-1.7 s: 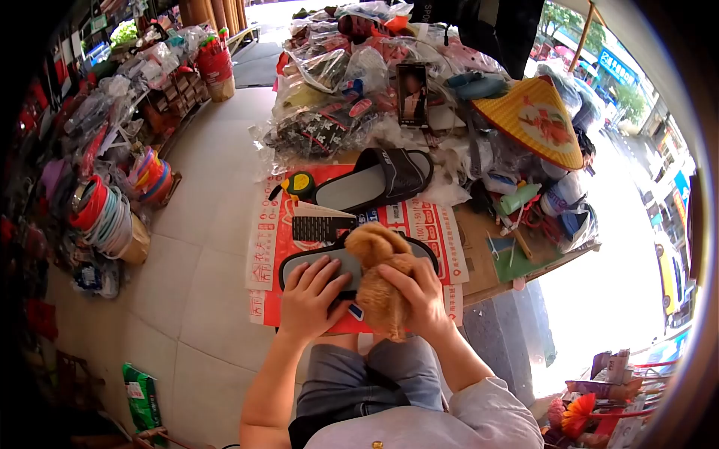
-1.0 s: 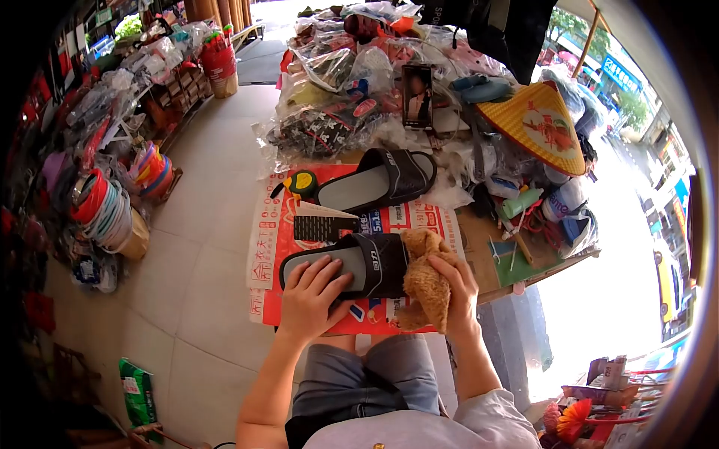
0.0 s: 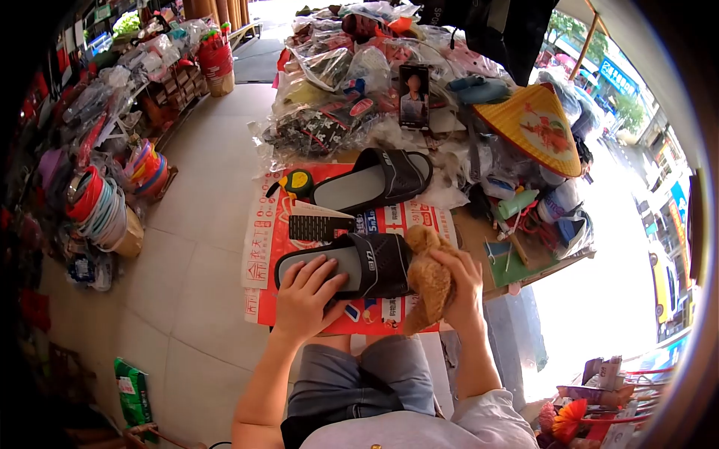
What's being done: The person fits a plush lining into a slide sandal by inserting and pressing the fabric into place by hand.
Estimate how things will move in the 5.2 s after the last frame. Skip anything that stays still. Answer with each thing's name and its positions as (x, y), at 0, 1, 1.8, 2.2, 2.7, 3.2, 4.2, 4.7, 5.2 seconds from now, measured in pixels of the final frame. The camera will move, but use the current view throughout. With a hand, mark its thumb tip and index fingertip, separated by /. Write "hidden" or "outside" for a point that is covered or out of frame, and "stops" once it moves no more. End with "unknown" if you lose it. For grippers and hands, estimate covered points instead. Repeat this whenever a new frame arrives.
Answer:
tan plush cloth: (428, 277) (448, 291) (431, 281) (422, 271) (420, 267) (425, 278) (392, 277) (378, 281) (385, 290)
right hand: (419, 285)/(430, 248) (436, 288)/(441, 265) (418, 286)/(422, 266) (416, 274)/(421, 246) (418, 280)/(423, 253) (420, 289)/(427, 255) (384, 305)/(392, 264) (379, 311)/(378, 272) (381, 315)/(382, 278)

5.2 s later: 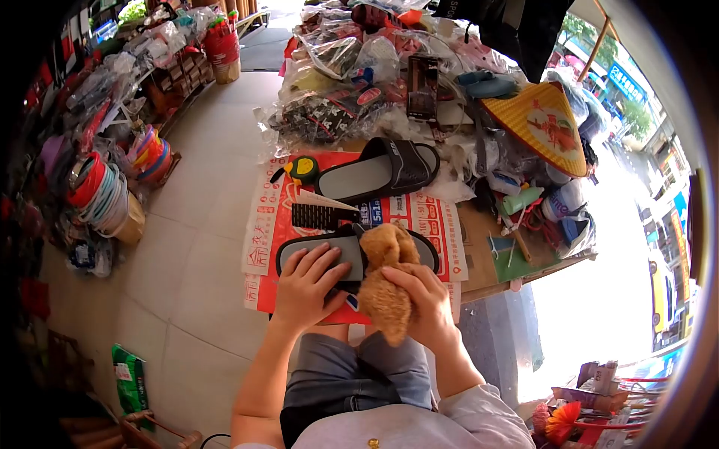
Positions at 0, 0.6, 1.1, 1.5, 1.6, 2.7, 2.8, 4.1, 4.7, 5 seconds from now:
tan plush cloth: (388, 280) (419, 285) (418, 281) (416, 276) (431, 278) (396, 266) (376, 264) (390, 265) (381, 262) (406, 266)
right hand: (383, 305)/(386, 268) (408, 303)/(419, 272) (400, 297)/(419, 264) (403, 294)/(418, 260) (411, 287)/(430, 253) (386, 283)/(395, 244) (381, 284)/(385, 247) (381, 283)/(392, 242) (380, 283)/(389, 245) (390, 287)/(404, 244)

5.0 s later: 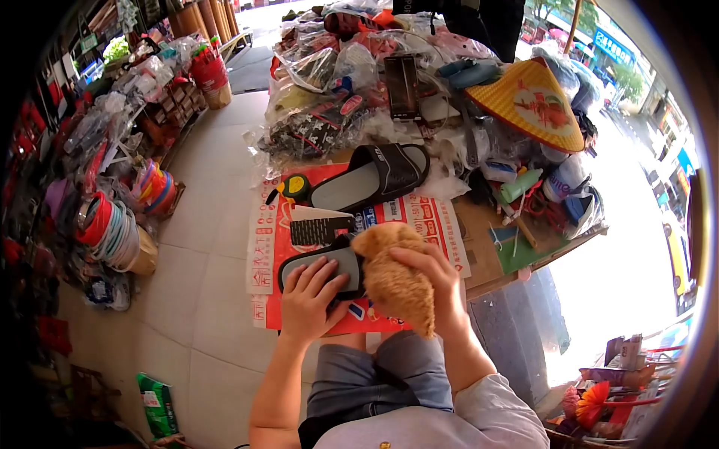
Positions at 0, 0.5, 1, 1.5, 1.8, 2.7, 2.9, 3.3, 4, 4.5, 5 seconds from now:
tan plush cloth: (397, 273) (401, 269) (422, 260) (402, 265) (409, 255) (434, 243) (392, 250) (430, 249) stops
right hand: (384, 294)/(391, 252) (384, 295)/(395, 246) (399, 268)/(408, 226) (392, 274)/(395, 232) (392, 259)/(404, 218) (415, 236)/(425, 208) (384, 244)/(393, 212) (419, 248)/(433, 218) unknown

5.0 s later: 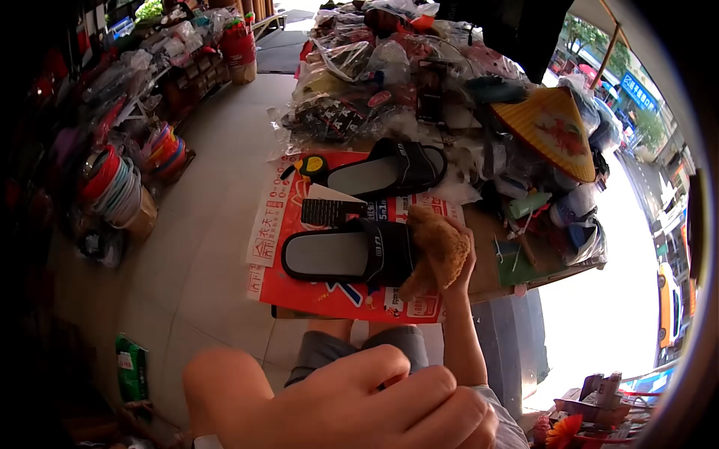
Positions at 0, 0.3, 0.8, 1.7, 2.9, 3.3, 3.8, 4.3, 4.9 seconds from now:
tan plush cloth: (436, 248) (441, 244) (437, 249) (418, 255) stops
left hand: (461, 413)/(466, 406) (502, 380)/(494, 375) (409, 349)/(409, 336) (323, 314)/(324, 257) outside/(228, 416) outside/(196, 434) outside/(254, 289) outside outside/(189, 424)
right hand: (424, 242)/(444, 217) (425, 243)/(444, 220) (426, 246)/(448, 219) (399, 257)/(423, 224) (405, 249)/(433, 221) (407, 249)/(434, 220) (404, 251)/(432, 223) stops

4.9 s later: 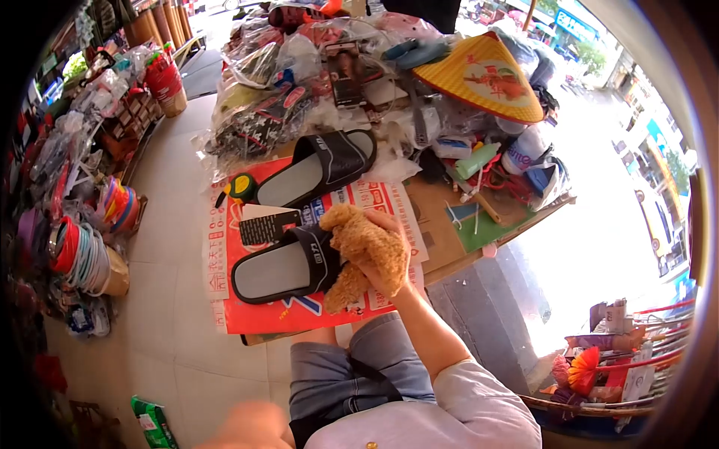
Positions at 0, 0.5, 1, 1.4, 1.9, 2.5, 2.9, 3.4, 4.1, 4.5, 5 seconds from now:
tan plush cloth: (364, 249) (365, 248) (368, 250) (366, 248) (366, 247) (367, 253) (378, 248) (371, 264) (358, 270) (351, 266) (347, 256)
right hand: (343, 253)/(365, 213) (346, 255)/(365, 216) (344, 256)/(364, 216) (346, 252)/(367, 215) (343, 254)/(364, 215) (340, 267)/(360, 216) (368, 257)/(376, 213) (356, 279)/(365, 232) (352, 280)/(355, 242) (347, 277)/(349, 239) (337, 267)/(336, 225)

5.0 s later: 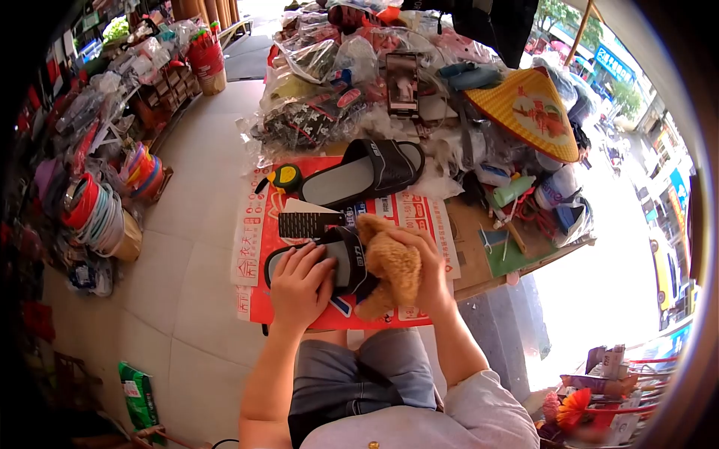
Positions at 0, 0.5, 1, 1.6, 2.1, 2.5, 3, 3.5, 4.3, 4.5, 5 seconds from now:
tan plush cloth: (391, 264) (401, 255) (413, 247) (430, 250) (426, 255) (428, 256) (424, 254) (429, 261) (405, 273) (429, 270) (413, 275)
right hand: (378, 272)/(386, 232) (394, 259)/(401, 220) (408, 247)/(416, 214) (419, 252)/(431, 216) (408, 259)/(429, 219) (416, 257)/(430, 222) (414, 257)/(428, 221) (415, 265)/(430, 228) (397, 277)/(408, 244) (407, 273)/(433, 234) (391, 287)/(418, 242)

